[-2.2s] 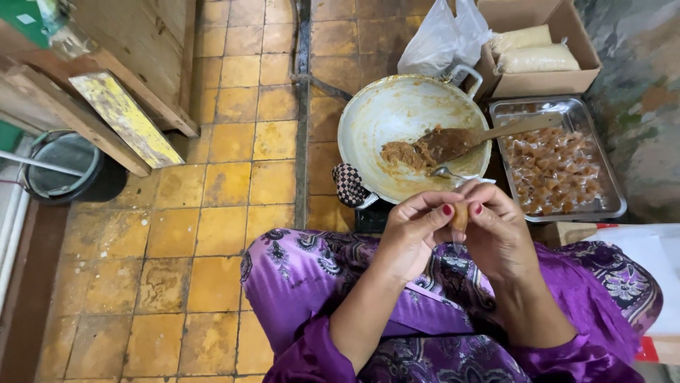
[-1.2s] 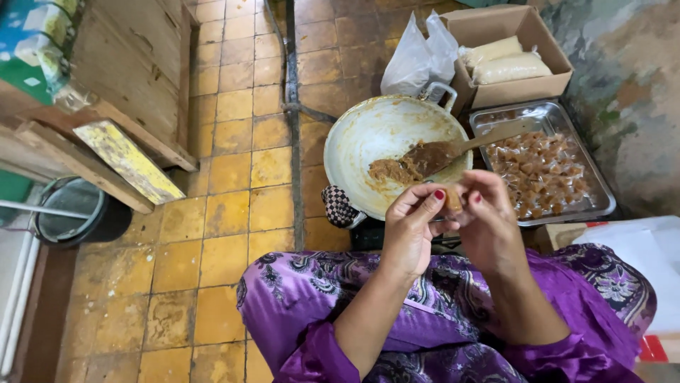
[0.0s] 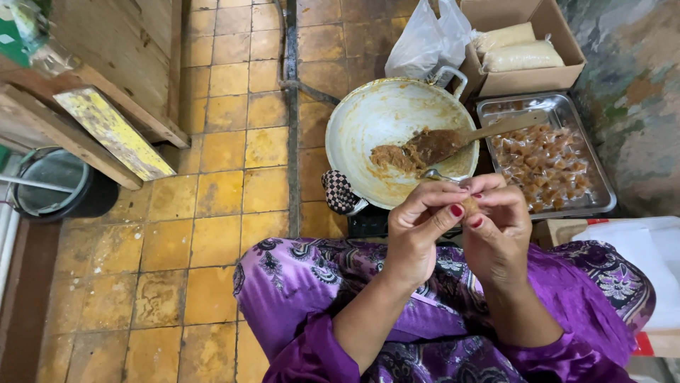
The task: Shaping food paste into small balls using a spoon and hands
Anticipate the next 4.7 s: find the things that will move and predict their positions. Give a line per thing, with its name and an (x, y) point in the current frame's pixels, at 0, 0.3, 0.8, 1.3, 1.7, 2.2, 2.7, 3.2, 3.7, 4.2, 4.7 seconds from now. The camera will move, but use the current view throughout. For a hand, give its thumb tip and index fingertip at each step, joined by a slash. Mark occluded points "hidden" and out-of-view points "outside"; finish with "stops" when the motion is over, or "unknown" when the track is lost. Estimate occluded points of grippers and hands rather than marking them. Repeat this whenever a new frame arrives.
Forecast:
left hand: (460, 205)/(461, 195) (463, 211)/(462, 200) (462, 215)/(461, 204) (438, 202)/(444, 196) (465, 223)/(464, 210) (462, 226)/(463, 216) (462, 227)/(464, 216) (459, 217)/(459, 203) (444, 201)/(443, 183) (438, 207)/(439, 195) (439, 208)/(443, 200)
right hand: (473, 216)/(480, 202) (477, 215)/(476, 205) (478, 216)/(475, 210) (476, 202)/(467, 200) (479, 221)/(477, 215) (477, 227)/(474, 219) (476, 227)/(472, 219) (473, 212)/(469, 205) (663, 173)/(672, 158) (619, 270)/(627, 260) (603, 262)/(610, 265)

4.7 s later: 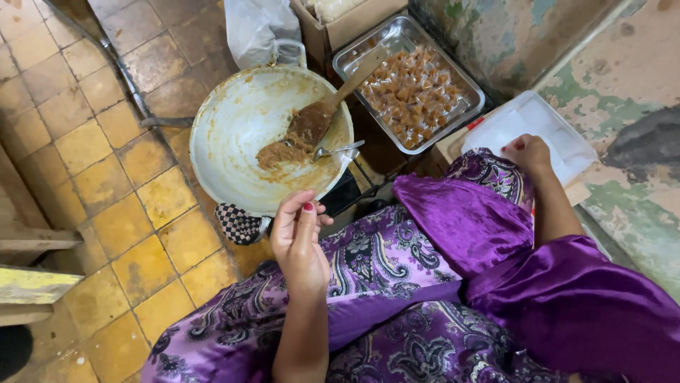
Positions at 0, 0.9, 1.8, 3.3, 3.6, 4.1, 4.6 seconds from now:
small metal spoon: (335, 150) (335, 150) (335, 150) (299, 150) (297, 150) (298, 156) (311, 162)
clear plastic wrapper for a paste ball: (510, 147) (420, 168) (340, 213) (320, 208) stops
left hand: (308, 206)/(311, 195) (377, 202)/(363, 174) (338, 218)/(342, 210) (315, 212)/(323, 217) stops
right hand: (502, 149)/(509, 148) (428, 151)/(432, 154) (458, 90)/(457, 75) (309, 164)/(312, 157) (306, 167)/(308, 154) (304, 166)/(309, 155) (316, 168)/(314, 160)

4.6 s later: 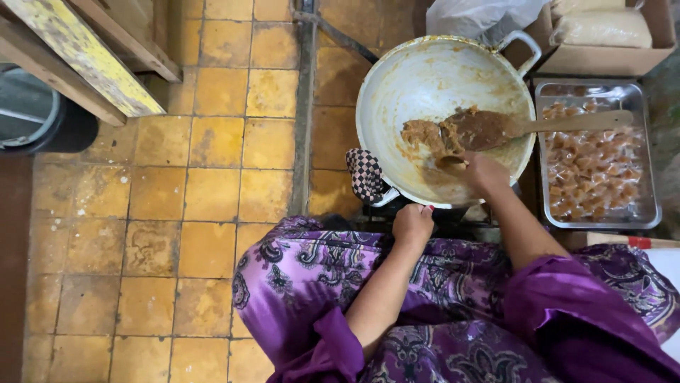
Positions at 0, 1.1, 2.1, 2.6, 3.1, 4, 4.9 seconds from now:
small metal spoon: (459, 160) (454, 160) (451, 160) (457, 172) (520, 180) (509, 214) (511, 192)
clear plastic wrapper for a paste ball: (438, 207) (438, 205) (438, 205) (438, 205) (477, 202) (487, 207) (469, 192)
left hand: (428, 206)/(427, 217) (431, 207)/(428, 216) (432, 205)/(428, 214) (429, 209)/(430, 213) (465, 207)/(468, 186) (486, 223)/(469, 180) (464, 207)/(447, 167)
right hand: (460, 168)/(458, 158) (455, 173)/(457, 162) (461, 169)/(451, 160) (469, 176)/(458, 169) (529, 202)/(530, 171) (507, 225)/(518, 207) (519, 209)/(520, 193)

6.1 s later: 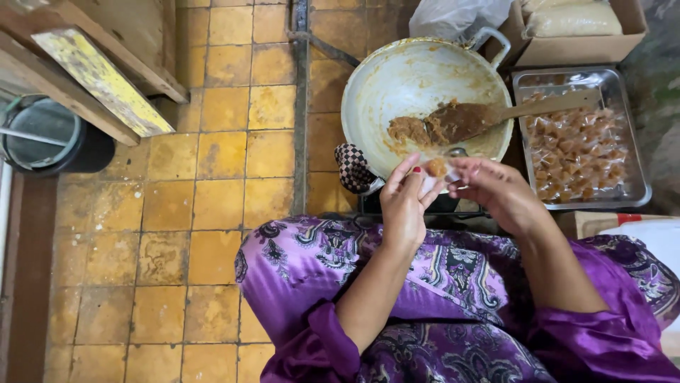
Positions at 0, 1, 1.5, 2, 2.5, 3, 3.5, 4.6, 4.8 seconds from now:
clear plastic wrapper for a paste ball: (437, 170) (479, 202) (473, 197) (498, 221) (503, 230) (494, 225) (484, 220) (481, 198) (484, 199)
left hand: (419, 170)/(416, 154) (483, 213)/(481, 183) (478, 205)/(475, 183) (501, 234)/(500, 209) (504, 233)/(505, 213) (503, 230)/(496, 203) (474, 210)/(482, 199) (469, 195)/(474, 179) (473, 199)/(477, 182)
right hand: (468, 168)/(455, 162) (503, 217)/(491, 168) (498, 213)/(501, 207) (534, 225)/(544, 195) (545, 237)/(474, 180) (526, 222)/(493, 174) (501, 204)/(494, 202) (485, 205)/(488, 184) (492, 207)/(492, 186)

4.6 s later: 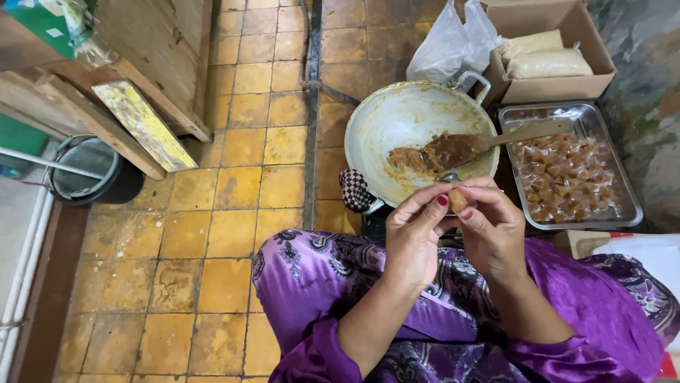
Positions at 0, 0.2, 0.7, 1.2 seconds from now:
clear plastic wrapper for a paste ball: (457, 201) (458, 201) (465, 208) (470, 212)
left hand: (445, 196)/(449, 184) (447, 198)/(450, 186) (458, 213)/(455, 197) (464, 217)/(465, 204)
right hand: (462, 208)/(464, 190) (467, 209)/(466, 191) (476, 217)/(474, 202) (477, 216)/(475, 210)

